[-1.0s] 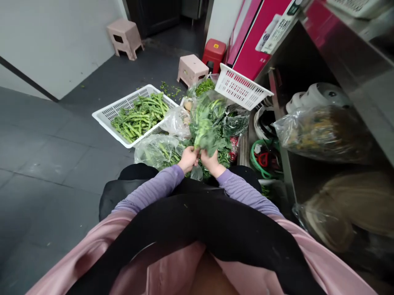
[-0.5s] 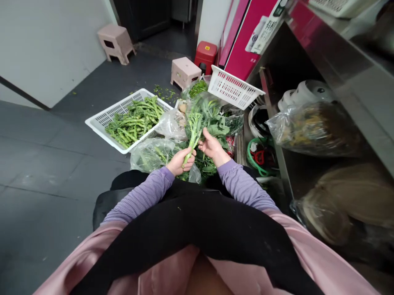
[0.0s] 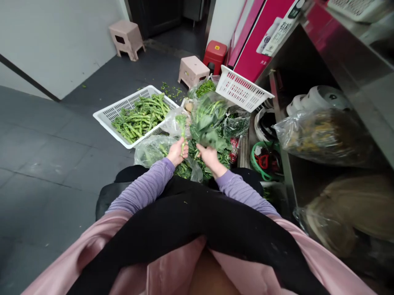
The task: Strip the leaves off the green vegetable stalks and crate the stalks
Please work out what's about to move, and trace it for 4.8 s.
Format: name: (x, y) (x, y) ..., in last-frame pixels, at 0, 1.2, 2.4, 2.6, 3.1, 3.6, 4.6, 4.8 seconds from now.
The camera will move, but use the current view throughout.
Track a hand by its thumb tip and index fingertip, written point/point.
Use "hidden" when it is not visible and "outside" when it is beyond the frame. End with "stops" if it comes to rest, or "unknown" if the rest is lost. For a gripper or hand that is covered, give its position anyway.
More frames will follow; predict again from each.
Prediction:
green vegetable stalk: (183, 135) (199, 138) hidden hidden hidden hidden hidden hidden
left hand: (185, 136)/(188, 144) (195, 152)/(191, 150) (175, 158)/(174, 159) (173, 160)/(173, 160) (167, 165)/(168, 163) (190, 159)/(189, 152) (195, 150)/(200, 152) (193, 147)/(195, 150)
right hand: (203, 143)/(202, 151) (207, 132)/(210, 130) (205, 145)/(203, 142) (206, 147)/(205, 145) (205, 151)/(203, 150) (200, 142)/(203, 150) (204, 131)/(209, 141) unknown

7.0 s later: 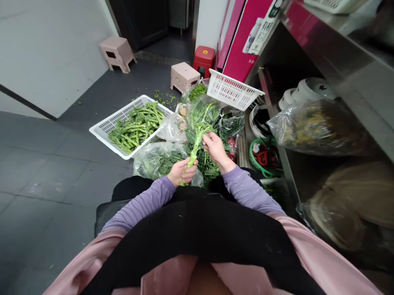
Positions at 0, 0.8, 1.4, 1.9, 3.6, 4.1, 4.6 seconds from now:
left hand: (192, 157)/(195, 164) (192, 160)/(189, 155) (197, 161)/(195, 160) (196, 162)/(200, 165) unknown
right hand: (202, 135)/(206, 138) (203, 136)/(207, 140) (210, 141)/(213, 140) (208, 142)/(211, 144) (236, 151)/(238, 152) unknown

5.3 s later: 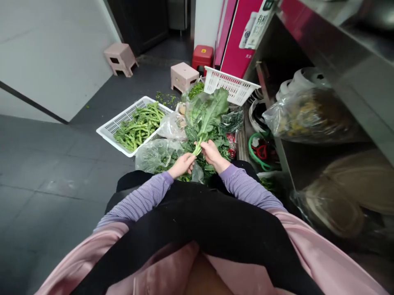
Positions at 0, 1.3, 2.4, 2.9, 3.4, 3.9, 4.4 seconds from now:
green vegetable stalk: (203, 138) (180, 131) (188, 132) (187, 132) (188, 136) (185, 138) (183, 134)
left hand: (196, 152)/(195, 156) (178, 135)/(183, 140) (186, 136)/(190, 142) (187, 139)/(189, 144) (185, 141)/(190, 149) (184, 146)/(187, 151) (182, 144)/(182, 146)

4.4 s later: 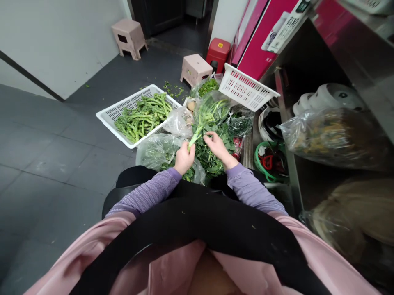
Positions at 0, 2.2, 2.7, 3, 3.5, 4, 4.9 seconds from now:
green vegetable stalk: hidden hidden hidden (192, 140) (199, 145) (201, 150) (200, 146)
left hand: (194, 146)/(192, 147) (188, 165)/(189, 165) unknown
right hand: (203, 138)/(206, 137) (212, 137)/(211, 138) (208, 145)/(208, 147) (197, 145)/(198, 149) (211, 136)/(210, 139) (209, 133)/(214, 143) (216, 138)/(218, 138)

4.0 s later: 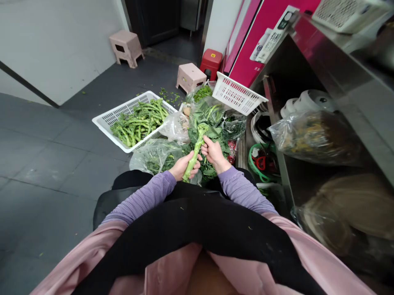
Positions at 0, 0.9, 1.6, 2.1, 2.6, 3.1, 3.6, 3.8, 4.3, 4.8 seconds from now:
green vegetable stalk: (196, 151) (195, 147) (197, 151) (201, 149) (198, 151) (204, 152) (205, 154) (208, 154) (202, 149) (197, 143)
left hand: (195, 151)/(201, 159) (193, 151)/(193, 166) (194, 150)/(199, 166) (197, 150)/(200, 165) (195, 150)/(198, 166) (199, 157)/(198, 168) (200, 159)/(198, 170) (200, 161)/(196, 170) (196, 158)/(194, 164) (192, 152)/(190, 155)
right hand: (204, 135)/(209, 144) (211, 140)/(212, 140) (204, 134)/(207, 142) (199, 149)/(203, 155) (206, 134)/(208, 141) (214, 143)/(218, 142) (212, 146)/(217, 148) (223, 146)/(227, 148) (209, 147)/(210, 146) (207, 147)/(207, 147)

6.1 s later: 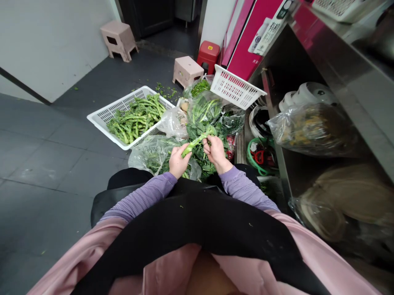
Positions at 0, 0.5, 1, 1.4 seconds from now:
green vegetable stalk: (197, 142) (146, 131) hidden hidden
left hand: (190, 153)/(187, 144) (154, 139)/(155, 140) (184, 177)/(185, 177) (185, 180)/(188, 182)
right hand: (207, 134)/(207, 139) (208, 147)/(208, 146) (206, 139)/(208, 145) (207, 142)/(207, 144)

